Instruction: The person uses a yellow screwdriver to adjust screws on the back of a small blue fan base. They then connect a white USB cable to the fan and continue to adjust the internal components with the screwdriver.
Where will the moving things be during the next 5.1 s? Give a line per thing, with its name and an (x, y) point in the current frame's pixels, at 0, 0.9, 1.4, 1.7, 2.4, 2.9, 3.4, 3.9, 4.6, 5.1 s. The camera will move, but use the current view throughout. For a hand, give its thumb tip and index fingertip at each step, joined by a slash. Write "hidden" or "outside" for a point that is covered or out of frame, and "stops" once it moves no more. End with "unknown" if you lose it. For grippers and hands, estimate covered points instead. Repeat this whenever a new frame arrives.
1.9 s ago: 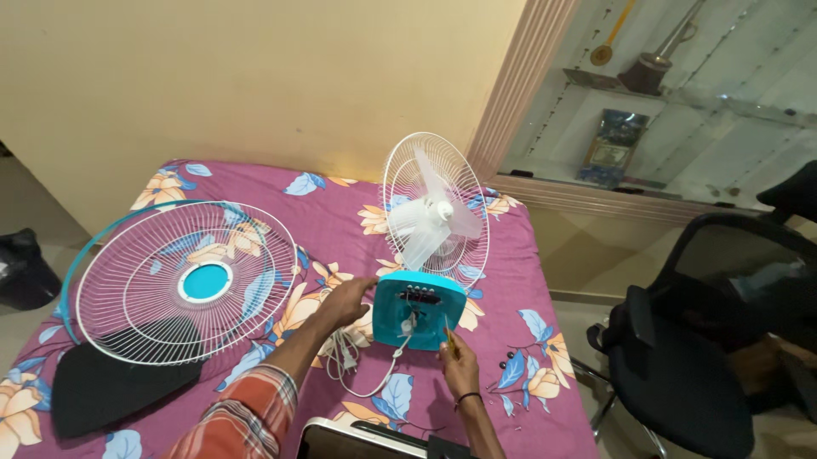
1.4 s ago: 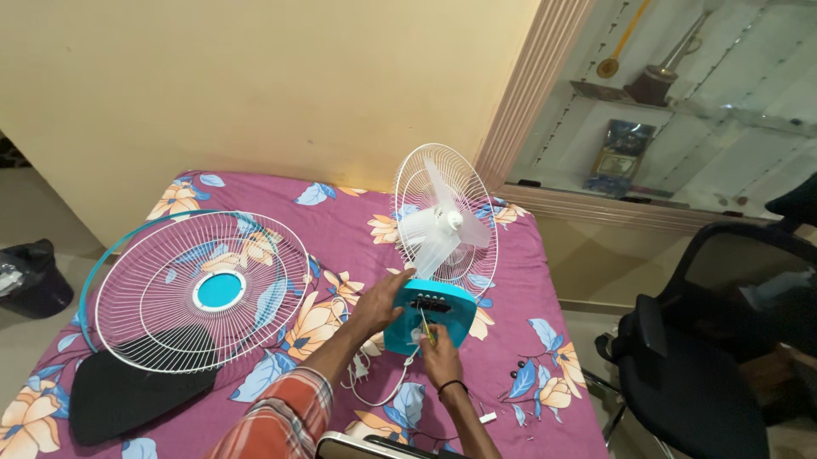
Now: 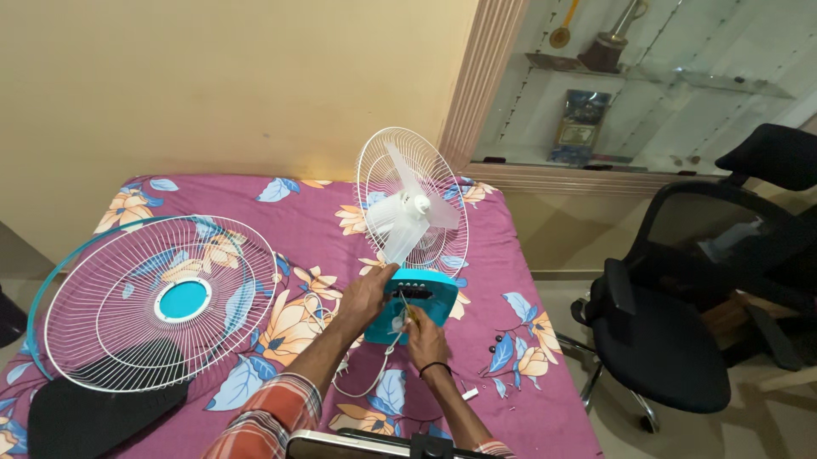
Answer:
yellow screwdriver: (408, 312) (396, 316) (395, 314) (394, 314) (390, 316) (391, 319) (393, 317) (390, 316) (388, 317) (390, 323)
left hand: (388, 296)/(396, 265) (380, 297)/(391, 268) (381, 297)/(391, 268) (378, 296)/(391, 269) (377, 303)/(388, 270) (370, 299)/(387, 267) (369, 297)/(388, 267) (373, 298)/(388, 269) (383, 304)/(389, 268) (372, 307)/(387, 275)
right hand: (409, 319)/(408, 305) (397, 326)/(397, 309) (397, 324)/(396, 308) (396, 325)/(397, 310) (390, 318)/(383, 310) (402, 315)/(385, 314) (393, 321)/(395, 311) (390, 320)/(390, 306) (397, 315)/(384, 307) (392, 317)/(392, 318)

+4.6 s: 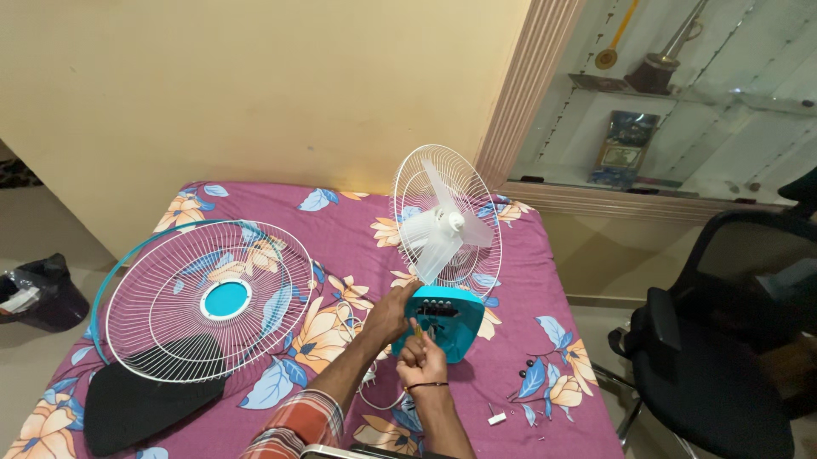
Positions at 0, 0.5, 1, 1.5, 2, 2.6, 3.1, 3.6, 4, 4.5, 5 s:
left hand: (412, 317)/(421, 281) (402, 318)/(418, 288) (402, 306)/(416, 282) (404, 305)/(412, 282) (401, 310)/(412, 283) (404, 307)/(415, 285) (396, 311)/(415, 284) (401, 316)/(414, 285) (393, 308)/(413, 279) stops
right hand: (426, 329)/(413, 319) (421, 330)/(420, 331) (428, 336)/(420, 336) (424, 342)/(430, 324) (416, 336)/(418, 317) (416, 336)/(417, 317) (411, 334)/(403, 336) (420, 328)/(407, 324) (420, 345)/(419, 336) (418, 346)/(421, 324) (421, 341)/(423, 323)

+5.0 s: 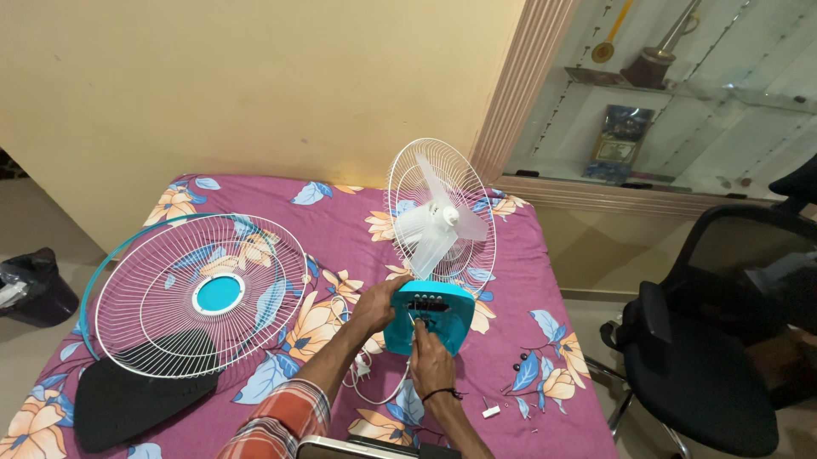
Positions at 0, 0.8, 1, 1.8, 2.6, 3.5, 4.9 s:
yellow screwdriver: (416, 324) (412, 330) (409, 330) (452, 333) (478, 388) (533, 419) (519, 434)
left hand: (387, 307)/(410, 275) (391, 307)/(410, 277) (389, 308)/(410, 277) (387, 313)/(389, 274) (395, 376)/(399, 366) (495, 412)/(495, 398) (484, 416)/(480, 397)
right hand: (416, 338)/(418, 319) (419, 327)/(406, 322) (417, 330)/(404, 322) (450, 342)/(445, 334) (475, 397)/(482, 388) (531, 431)/(536, 420) (542, 420)/(538, 417)

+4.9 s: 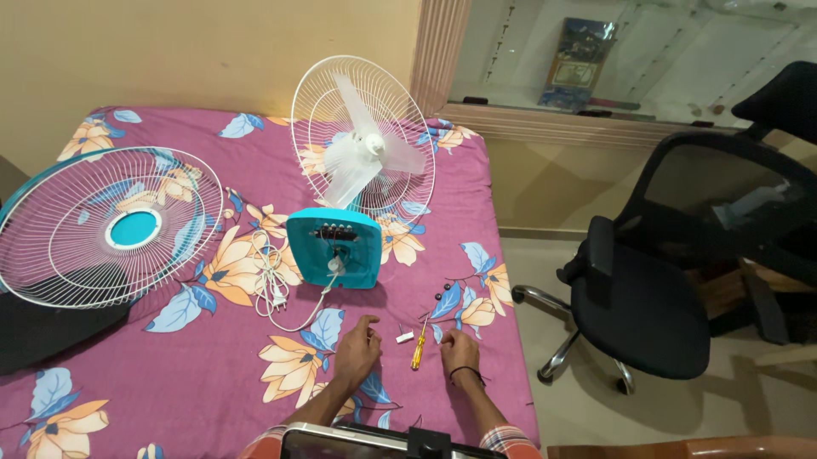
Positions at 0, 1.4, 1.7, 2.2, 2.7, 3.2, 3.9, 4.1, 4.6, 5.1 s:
table fan with blue base: (351, 182) (351, 182) (351, 182) (351, 182) (351, 182) (351, 182) (359, 192) (363, 188) (356, 199) (350, 190)
white connector with cable: (336, 265) (342, 270) (345, 272) (349, 286) (354, 276) (350, 276) (368, 277) (370, 274) (365, 253) (354, 225)
left hand: (376, 336)/(377, 320) (344, 281)/(334, 269) (352, 274)/(344, 265) (354, 283)/(350, 284) (345, 271)/(352, 278) (350, 276)/(355, 276) (322, 248)/(314, 235) (316, 238)/(316, 238) (302, 207)/(300, 220) (291, 184)/(295, 192)
right hand: (448, 344)/(445, 341) (404, 279)/(406, 276) (411, 291)/(412, 288) (403, 291)/(402, 287) (366, 290)/(366, 287) (354, 278)/(355, 279) (372, 276)/(371, 274) (372, 274)/(372, 272) (368, 259)/(368, 255) (357, 228)/(358, 223)

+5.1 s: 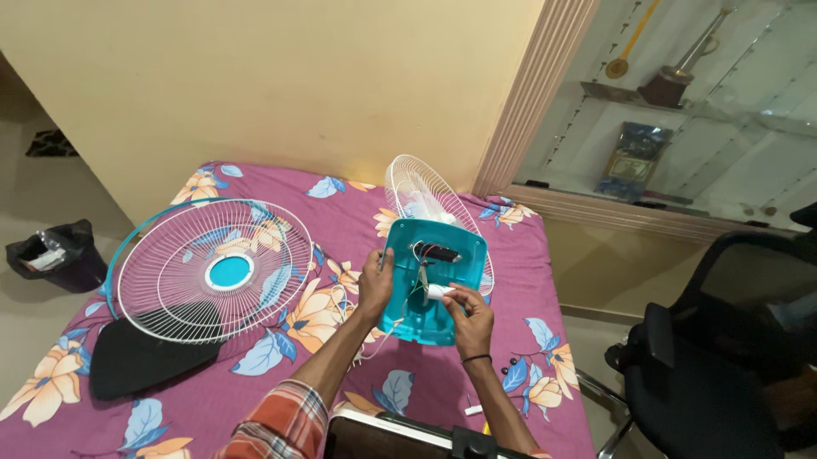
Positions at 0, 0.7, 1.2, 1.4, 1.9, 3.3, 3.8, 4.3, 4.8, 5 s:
table fan with blue base: (434, 258) (430, 233) (429, 222) (428, 219) (426, 220) (429, 216) (428, 211) (425, 208) stops
white connector with cable: (438, 292) (432, 250) (426, 237) (425, 234) (424, 235) (432, 228) (434, 224) (429, 217) stops
left hand: (390, 251)/(388, 256) (421, 248)/(377, 215) (423, 246)/(388, 194) (425, 242)/(413, 203) (427, 239)/(400, 196) (425, 232)/(421, 200) (422, 229)/(430, 212) (418, 224)/(422, 210) stops
right hand: (446, 298)/(446, 292) (440, 256)/(442, 253) (434, 242)/(436, 240) (435, 239)/(438, 237) (433, 237)/(435, 236) (446, 228)/(444, 226) (445, 226)/(443, 227) (446, 224)/(447, 223) (444, 231)/(441, 225) (444, 232)/(440, 226)

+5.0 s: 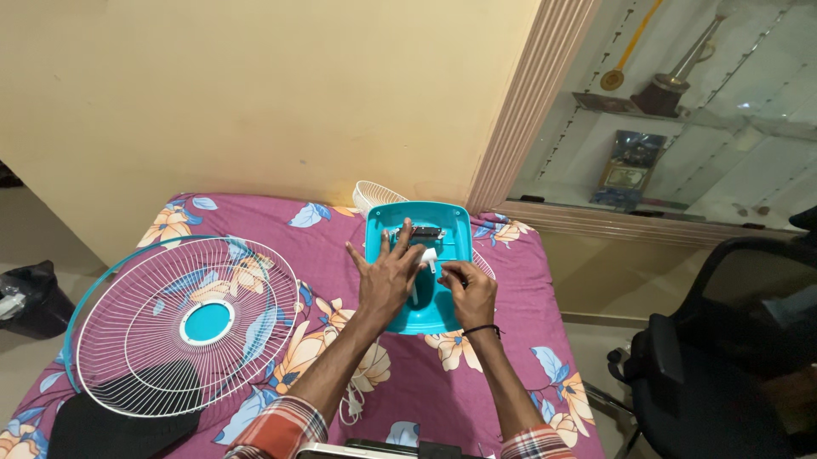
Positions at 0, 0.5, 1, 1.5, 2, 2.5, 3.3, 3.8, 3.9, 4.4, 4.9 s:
right hand: (448, 273)/(444, 267) (449, 272)/(445, 268) (445, 276)/(442, 272) (442, 276)/(440, 274) (441, 274)/(442, 274) (440, 270)/(443, 274) (435, 274)/(442, 275) (444, 279)/(452, 285) (454, 287)/(459, 287) (438, 280)/(438, 275) (464, 301)/(468, 293)

